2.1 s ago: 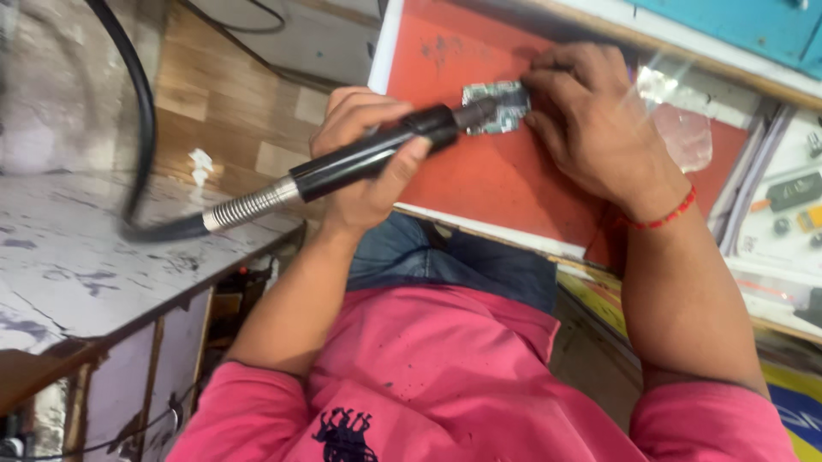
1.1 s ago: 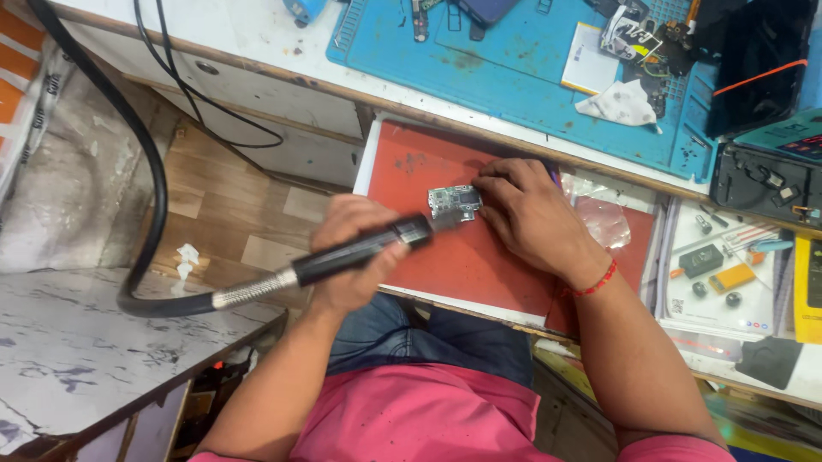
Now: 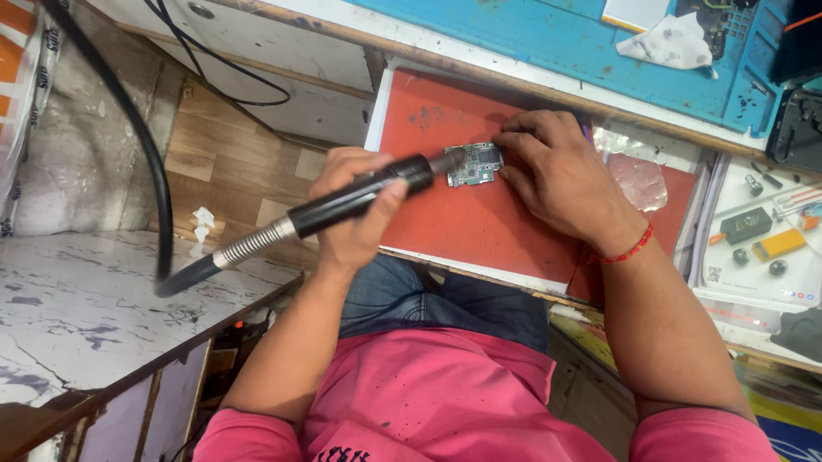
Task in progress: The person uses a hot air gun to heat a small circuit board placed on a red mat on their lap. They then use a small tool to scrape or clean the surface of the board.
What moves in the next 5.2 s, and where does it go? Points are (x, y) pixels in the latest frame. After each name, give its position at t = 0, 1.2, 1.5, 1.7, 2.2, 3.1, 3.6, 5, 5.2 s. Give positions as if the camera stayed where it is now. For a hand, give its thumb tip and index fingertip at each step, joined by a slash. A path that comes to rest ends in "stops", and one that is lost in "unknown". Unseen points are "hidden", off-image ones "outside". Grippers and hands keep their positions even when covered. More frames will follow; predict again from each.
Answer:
small green circuit board: (473, 163) (476, 152) (476, 152) (476, 152) (432, 187) (416, 190) (414, 193) (437, 173) (446, 176)
purple toothbrush: (588, 133) (588, 133) (607, 180) (615, 169) (515, 214) (428, 206) (436, 202) (461, 192) (466, 190)
right hand: (504, 175)/(498, 134) (489, 172)/(502, 118) (564, 159)/(589, 145) (586, 172)/(622, 158) (513, 220)/(520, 215) (450, 239)/(418, 195) (453, 234)/(422, 196) (482, 229)/(451, 186) (495, 231)/(465, 178)

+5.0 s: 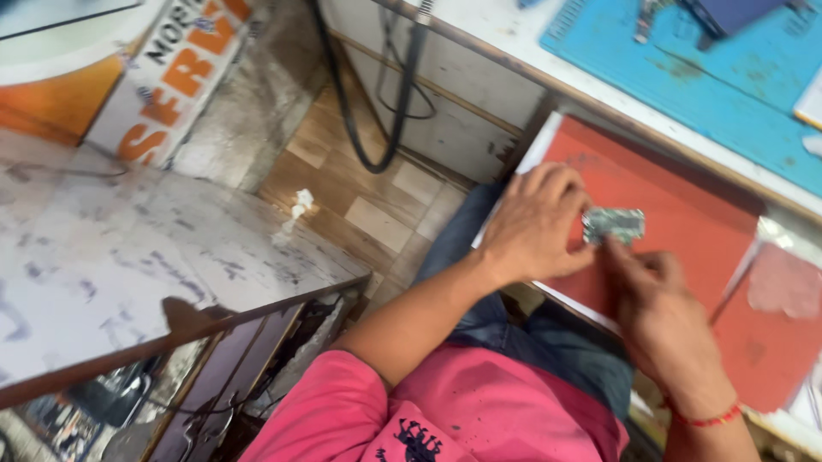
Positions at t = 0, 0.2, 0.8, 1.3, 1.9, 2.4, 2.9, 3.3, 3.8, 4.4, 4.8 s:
small green circuit board: (613, 225) (618, 230) (621, 237) (617, 222) (613, 210) (607, 206) (604, 209) (613, 211) (610, 219) (616, 224) (611, 229)
purple toothbrush: (613, 246) (623, 245) (637, 248) (648, 214) (617, 228) (638, 204) (632, 202) (627, 214) (637, 210) (592, 235) (625, 228)
left hand: (590, 251)/(581, 205) (590, 252)/(585, 211) (587, 255)/(587, 220) (588, 241)/(585, 212) (583, 231)/(585, 198) (580, 226)/(582, 194) (577, 231)/(581, 199) (582, 235)/(585, 200) (586, 240)/(579, 207) (586, 245)/(580, 212) (580, 251)/(576, 217)
right hand: (630, 284)/(611, 239) (643, 290)/(628, 235) (645, 290)/(633, 244) (647, 265)/(647, 219) (633, 273)/(617, 226) (641, 254)/(640, 210) (639, 258)/(633, 211) (636, 262)/(626, 218) (638, 258)/(636, 217) (618, 280)/(601, 238) (637, 281)/(622, 233)

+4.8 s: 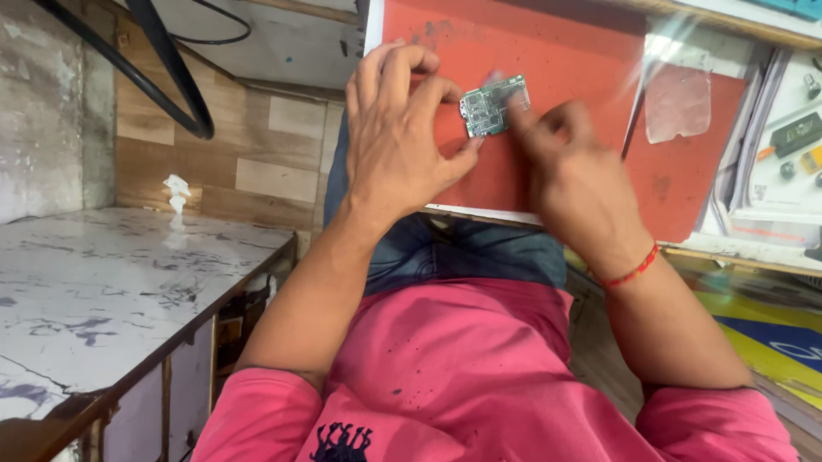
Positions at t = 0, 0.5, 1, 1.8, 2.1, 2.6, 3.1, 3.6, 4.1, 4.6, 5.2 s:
small green circuit board: (493, 107) (495, 100) (498, 104) (494, 109) (502, 101) (517, 111) (528, 107) (529, 101) (527, 97) (522, 106) (524, 105)
purple toothbrush: (509, 99) (468, 124) (488, 120) (523, 83) (523, 111) (533, 95) (547, 97) (526, 115) (517, 113) (512, 125) (528, 104)
left hand: (471, 145)/(451, 104) (473, 142)/(452, 83) (476, 148)/(450, 98) (478, 142)/(454, 98) (477, 142)/(456, 102) (496, 144)/(472, 105) (509, 145)/(490, 89) (502, 144)/(483, 100) (497, 138)/(481, 94) (495, 146)/(476, 104) (497, 142)/(481, 102)
right hand: (541, 157)/(509, 105) (517, 174)/(482, 129) (520, 161)/(494, 114) (540, 138)/(525, 88) (551, 151)/(526, 108) (567, 157)/(541, 105) (572, 155)/(549, 104) (563, 166)/(532, 119) (552, 158)/(526, 112) (553, 173)/(520, 128) (565, 160)/(534, 109)

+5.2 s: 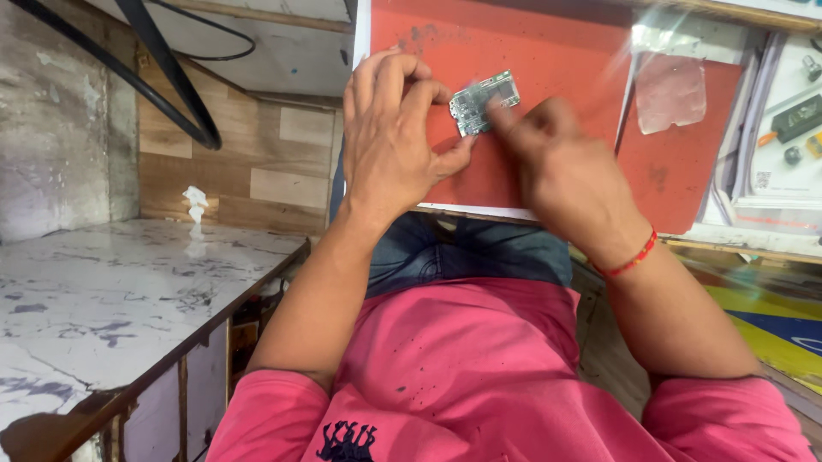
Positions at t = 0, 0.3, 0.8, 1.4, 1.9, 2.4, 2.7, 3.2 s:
purple toothbrush: (489, 103) (472, 116) (477, 114) (486, 93) (481, 118) (466, 121) (501, 85) (498, 71)
left hand: (463, 142)/(442, 104) (461, 141)/(439, 99) (460, 138)/(435, 97) (460, 140)/(437, 99) (460, 137)/(439, 84) (461, 140)/(445, 84) (462, 133)/(443, 82) (460, 131)/(442, 91)
right hand: (530, 156)/(495, 108) (511, 156)/(480, 116) (525, 162)/(488, 117) (522, 149)/(490, 98) (521, 157)/(480, 108) (513, 161)/(481, 114) (533, 132)/(505, 88) (529, 127)/(499, 76)

